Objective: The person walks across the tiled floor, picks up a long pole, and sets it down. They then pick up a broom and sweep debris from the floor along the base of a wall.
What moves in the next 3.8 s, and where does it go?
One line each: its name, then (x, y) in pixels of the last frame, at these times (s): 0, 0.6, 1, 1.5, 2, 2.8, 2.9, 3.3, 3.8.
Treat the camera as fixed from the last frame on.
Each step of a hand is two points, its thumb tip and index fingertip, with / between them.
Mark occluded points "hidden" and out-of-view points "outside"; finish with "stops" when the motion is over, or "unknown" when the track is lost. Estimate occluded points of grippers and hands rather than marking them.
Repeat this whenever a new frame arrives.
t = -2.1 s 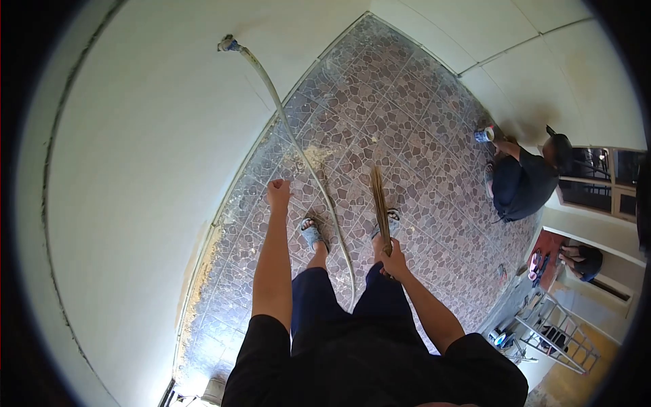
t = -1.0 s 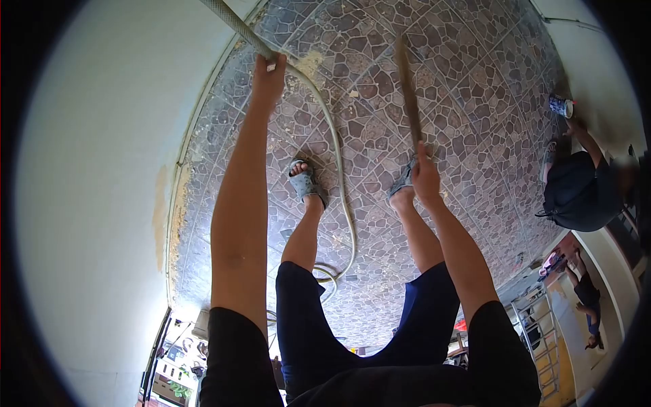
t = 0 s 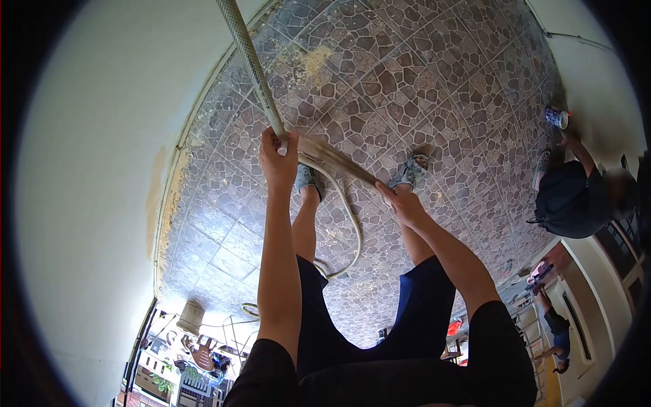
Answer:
stick broom: (344, 165) (358, 77) (317, 147) (316, 73) (394, 10) (277, 55) (274, 64) (276, 48) (291, 37)
long braided hose: (282, 137) (285, 153) (294, 153) (302, 144) (308, 139) (308, 136) stops
left hand: (294, 137)/(281, 129) (294, 156)/(282, 147) (299, 157)/(286, 146) (306, 145)/(297, 136) (298, 143)/(293, 132) (283, 148)/(285, 135) stops
right hand: (395, 200)/(381, 184) (393, 146)/(388, 122) (370, 184)/(354, 168) (355, 124)/(341, 102) (394, 48)/(401, 27) (310, 93)/(298, 71) (323, 104)/(305, 83) (305, 87)/(298, 69) (321, 96)/(314, 74)

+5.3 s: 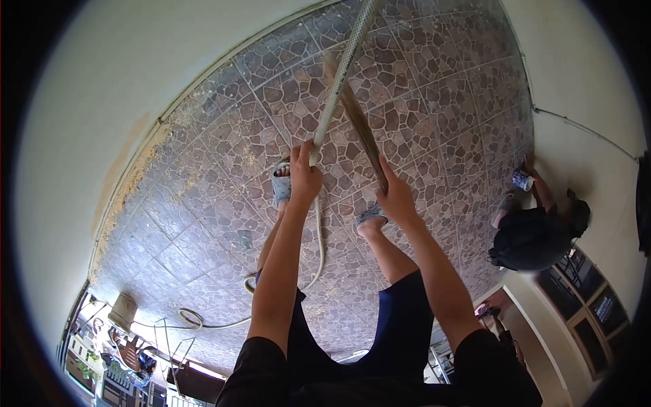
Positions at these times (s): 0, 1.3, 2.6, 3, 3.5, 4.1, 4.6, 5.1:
stick broom: (361, 127) (262, 215) (246, 225) (241, 185) (241, 140) (220, 160) (197, 180) (176, 192)
long braided hose: (317, 144) (273, 260) stops
left hand: (310, 168)/(313, 142) (226, 279)/(220, 274) (220, 276)/(217, 272) (218, 274)/(215, 272) (212, 274)/(208, 272) (210, 269)/(206, 267) stops
right hand: (381, 191)/(385, 156) (274, 259)/(280, 241) (288, 269)/(281, 250) (262, 226)/(263, 209) (239, 169)/(249, 143) (226, 197)/(226, 167) (223, 218)/(214, 193) (208, 229)/(194, 204)

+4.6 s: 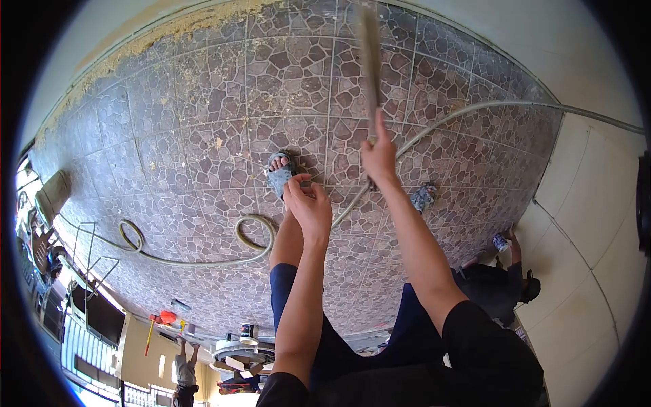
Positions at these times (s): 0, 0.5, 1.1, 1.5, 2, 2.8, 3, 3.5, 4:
stick broom: (371, 81) (337, 69) (256, 103) (381, 146) (442, 44) (288, 31) (151, 73) (238, 38) (232, 74)
left hand: (312, 186)/(307, 179) (308, 188)/(301, 179) (289, 188)/(282, 182) (267, 220)/(258, 215) (237, 191)/(231, 183) (205, 183)/(200, 175) (207, 185)/(202, 178) (194, 184)/(191, 177) (196, 187)/(193, 183)
right hand: (367, 141)/(383, 109) (342, 140)/(354, 101) (288, 167)/(284, 121) (381, 176)/(380, 177) (430, 48)/(428, 57) (275, 48)/(278, 48) (151, 98)/(162, 81) (224, 62)/(229, 59) (221, 106)/(242, 82)

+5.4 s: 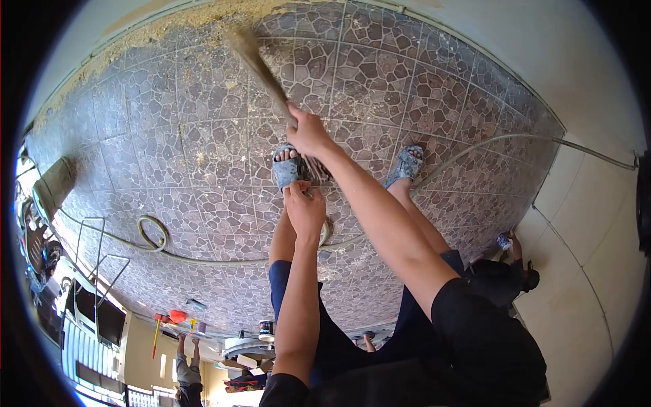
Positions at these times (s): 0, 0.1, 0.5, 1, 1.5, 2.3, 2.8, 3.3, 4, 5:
stick broom: (273, 86) (292, 89) (339, 79) (373, 86) (294, 51) (325, 65) (410, 75) (366, 74) (355, 68) (247, 72)
left hand: (314, 194)/(306, 187) (311, 194)/(305, 186) (309, 193)/(301, 186) (314, 193)/(307, 186) (317, 192)/(310, 186) (324, 189)/(319, 181) (314, 198)/(308, 191) (310, 197)/(304, 190) (301, 195)/(295, 189) (303, 197)/(298, 191)
right hand: (292, 127)/(292, 99) (303, 132)/(309, 103) (336, 116)/(345, 95) (365, 128)/(369, 109) (295, 88)/(297, 70) (342, 110)/(340, 84) (392, 86)/(395, 87) (354, 97)/(357, 88) (337, 94)/(353, 77) (258, 103)/(258, 76)

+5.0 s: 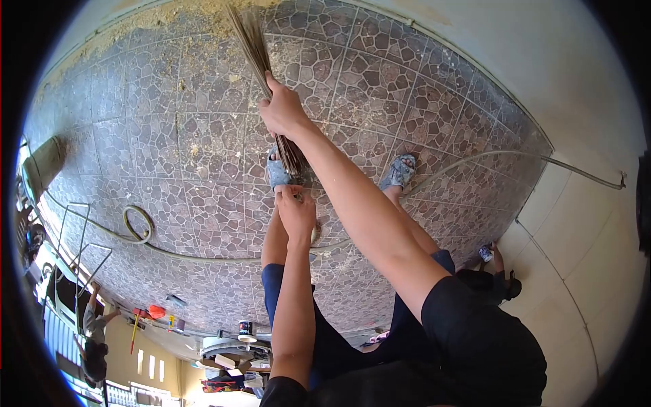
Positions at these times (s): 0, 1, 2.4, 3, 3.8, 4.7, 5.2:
stick broom: (260, 66) (389, 159) (466, 272) (442, 266) (346, 308) (314, 213) (314, 239)
left hand: (302, 196)/(297, 190) (285, 211)/(278, 206) (386, 343)/(380, 328) (378, 351)/(374, 336) (217, 305)/(209, 298) (228, 277)/(227, 272) (226, 276)/(222, 271)
right hand: (267, 98)/(270, 72) (380, 203)/(385, 199) (411, 312)/(407, 323) (392, 316)/(385, 322) (328, 319)/(344, 312) (294, 216)/(307, 214) (293, 244)/(303, 240)

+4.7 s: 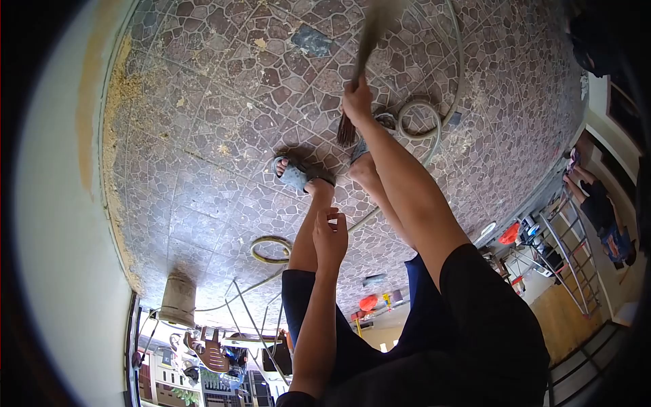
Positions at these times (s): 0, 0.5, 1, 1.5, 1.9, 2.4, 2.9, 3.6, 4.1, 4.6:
stick broom: (363, 59) (396, 80) (372, 96) (297, 91) (277, 77) (412, 25) (176, 102) (158, 100) (260, 58) outside
left hand: (340, 216)/(335, 212) (338, 217)/(332, 215) (340, 237)/(334, 230) (303, 234)/(291, 228) (306, 229)/(297, 220) (306, 180)/(299, 175) (274, 176)/(265, 167) (258, 165)/(249, 162) (239, 244)/(242, 248) (185, 196)/(190, 199)
right hand: (349, 83)/(359, 68) (382, 109)/(389, 96) (365, 143)/(381, 117) (324, 149)/(324, 112) (301, 123)/(297, 93) (399, 56)/(412, 36) (216, 121)/(197, 98) (178, 112)/(172, 95) (308, 147)/(319, 112) outside

